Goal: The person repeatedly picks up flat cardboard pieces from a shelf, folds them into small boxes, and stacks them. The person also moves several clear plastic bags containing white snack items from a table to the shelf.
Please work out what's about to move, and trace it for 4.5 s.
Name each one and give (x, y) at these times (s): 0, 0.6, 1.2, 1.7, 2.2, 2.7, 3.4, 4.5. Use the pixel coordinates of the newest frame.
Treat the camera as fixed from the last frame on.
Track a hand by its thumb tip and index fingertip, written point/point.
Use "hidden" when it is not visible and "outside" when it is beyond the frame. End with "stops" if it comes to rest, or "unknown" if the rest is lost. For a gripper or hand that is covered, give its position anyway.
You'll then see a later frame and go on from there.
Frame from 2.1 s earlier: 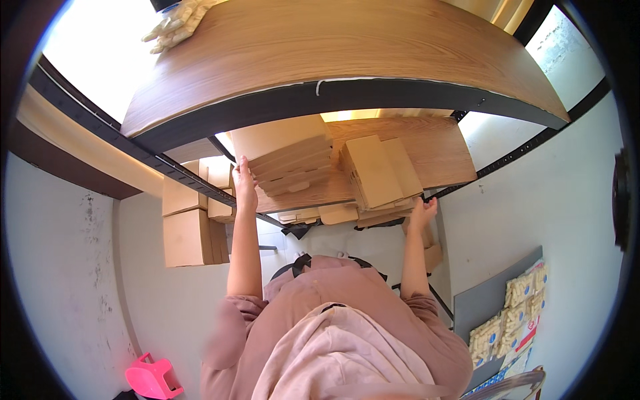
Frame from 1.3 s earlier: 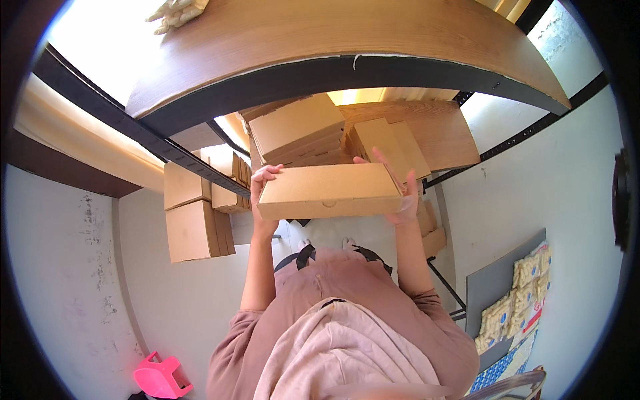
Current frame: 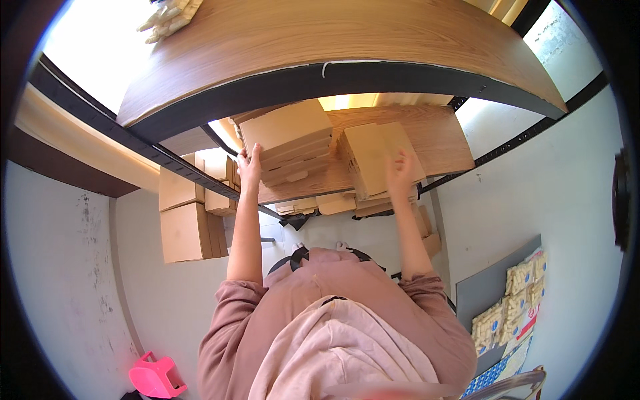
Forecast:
brown cardboard box: (286, 128) (305, 140) (422, 143) (410, 151) (409, 149) hidden hidden hidden
brown cardboard box: hidden (268, 130) (268, 130) (295, 134) (345, 149) (411, 142) (408, 148) (408, 148)
brown cardboard box: hidden hidden hidden hidden (271, 114) (271, 114) (273, 108) (288, 119)
left hand: (256, 145)/(245, 148) (279, 173)/(256, 157) (293, 152)/(266, 135) (286, 160)/(272, 111) (351, 177)/(318, 146) (362, 189)/(336, 144) (259, 106)/(240, 88) (252, 110)/(251, 108)
right hand: (385, 159)/(399, 147) (340, 143)/(353, 123) (432, 183)/(453, 168) (421, 180)/(435, 169) (340, 208)/(365, 171) (436, 163)/(435, 149) (412, 152)/(421, 138) (342, 101)/(348, 98)

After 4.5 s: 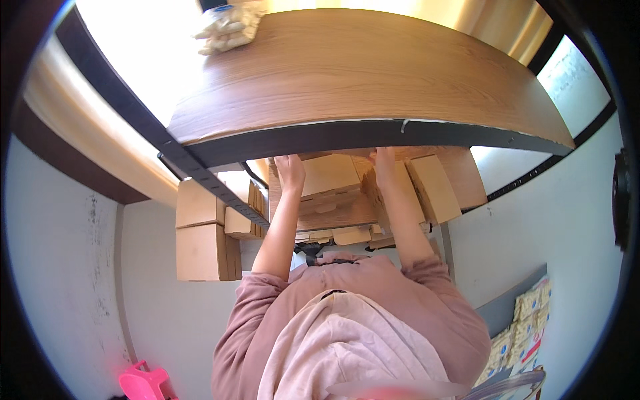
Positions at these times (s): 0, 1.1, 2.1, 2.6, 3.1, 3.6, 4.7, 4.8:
brown cardboard box: (328, 153) (414, 191) (401, 179) stops
brown cardboard box: hidden (303, 144) (303, 144) (303, 144) (293, 140) (319, 192) (391, 217) (394, 218)
left hand: (289, 140)/(286, 136) (373, 185)/(385, 190) (359, 190)/(367, 195) (273, 225)/(292, 218) (246, 272)/(260, 256) (307, 217)/(284, 197) (354, 235)/(350, 218) (359, 242)/(355, 221)
right hand: (374, 138)/(378, 134) (448, 200)/(448, 199) (447, 199)/(432, 199) (337, 134)/(339, 108) (301, 146)/(291, 124) (326, 216)/(307, 187) (414, 244)/(438, 203) (416, 234)/(442, 197)

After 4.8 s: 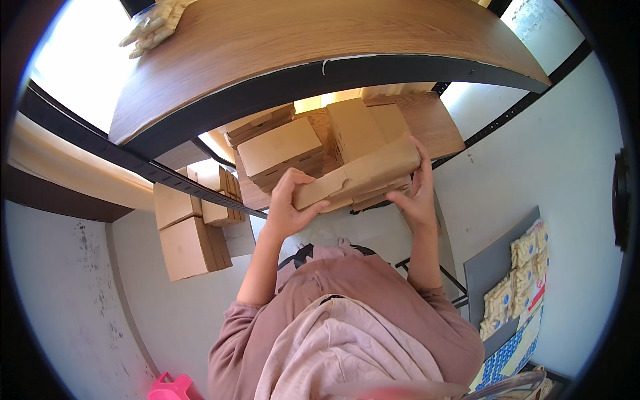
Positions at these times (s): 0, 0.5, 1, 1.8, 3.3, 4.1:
brown cardboard box: (357, 175) (359, 202) (344, 177) (339, 182) (393, 126) (397, 131)
left hand: (325, 206)/(316, 185) (347, 213)/(344, 186) (341, 195)/(331, 173) (336, 208)/(338, 177) (275, 194)/(275, 177) (249, 230)/(247, 218)
right hand: (383, 188)/(406, 145) (361, 187)/(394, 150) (341, 235)/(368, 174) (345, 202)/(354, 165) (397, 141)/(407, 130) (289, 77)/(294, 77)

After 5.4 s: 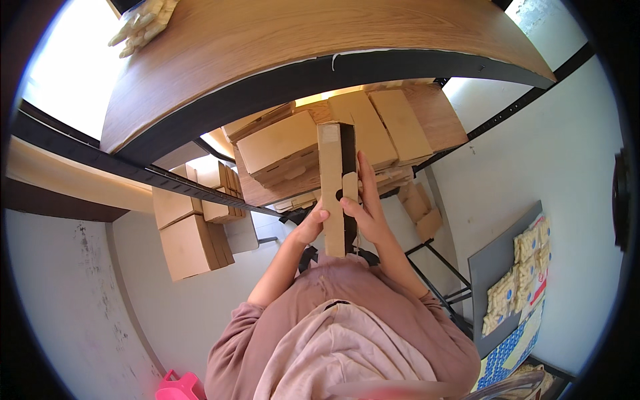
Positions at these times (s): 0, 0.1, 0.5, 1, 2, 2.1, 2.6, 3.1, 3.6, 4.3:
brown cardboard box: (338, 187) (340, 185) (350, 183) (363, 177) (360, 191) (359, 190) (354, 193) (342, 216) (344, 222) (339, 212)
left hand: (325, 211)/(342, 189) (327, 211)/(343, 188) (334, 209)/(351, 187) (356, 215)/(352, 180) (360, 232)/(353, 185) (360, 235)/(353, 185) (358, 231)/(344, 182) (321, 190)/(308, 167) (283, 220)/(292, 170) (284, 215)/(283, 182)
right hand: (341, 201)/(360, 155) (343, 198)/(361, 153) (352, 192)/(367, 148) (352, 190)/(376, 146) (346, 196)/(371, 150) (346, 198)/(371, 151) (344, 199)/(365, 153) (346, 222)/(349, 176) (384, 170)/(359, 171) (413, 182)/(394, 171)

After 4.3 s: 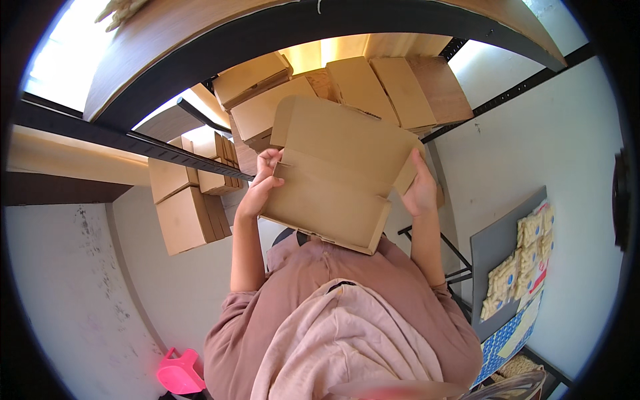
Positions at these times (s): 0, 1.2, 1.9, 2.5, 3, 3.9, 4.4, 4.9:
brown cardboard box: (335, 175) (326, 199) (321, 149) (333, 161) (337, 164) (331, 165) (325, 158) (348, 139)
left hand: (279, 181)/(279, 148) (273, 168)/(281, 157) (308, 173)/(340, 161) (316, 177)/(343, 173) (312, 180)/(339, 168) (314, 186)/(343, 166) (314, 171)/(328, 154) (323, 147)/(329, 140)
right hand: (417, 151)/(397, 139) (389, 204)/(376, 174) (344, 208)/(354, 157) (332, 184)/(337, 133) (340, 185)/(341, 138) (322, 204)/(347, 129) (343, 193)/(358, 146) (367, 174)/(379, 145)

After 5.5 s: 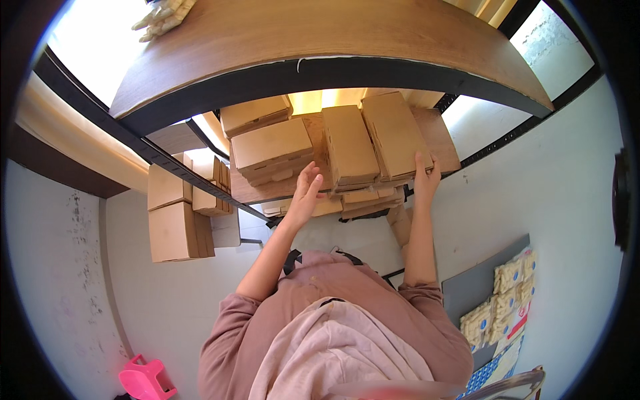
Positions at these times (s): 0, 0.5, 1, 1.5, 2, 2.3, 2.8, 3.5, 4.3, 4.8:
brown cardboard box: (272, 146) (272, 146) (277, 142) (279, 149) (335, 141) (346, 143) (350, 140) stops
brown cardboard box: hidden hidden hidden hidden (273, 152) (273, 152) (273, 152) (278, 145) (297, 157) (299, 163)
left hand: (317, 176)/(310, 161) (247, 158)/(226, 158) (243, 161)/(241, 158) (241, 137)/(242, 129) (329, 153)/(308, 133) (336, 154)/(320, 137) (344, 151)/(326, 139) (273, 173)/(264, 131) (291, 178)/(293, 155) (277, 168)/(305, 155)
right hand: (418, 155)/(422, 153) (412, 161)/(421, 159) (300, 147)/(317, 137) (323, 163)/(340, 146) (366, 180)/(387, 169) (416, 166)/(422, 163) (409, 159)/(413, 158) (387, 217)/(407, 210) (302, 215)/(329, 172) (312, 223)/(336, 177)

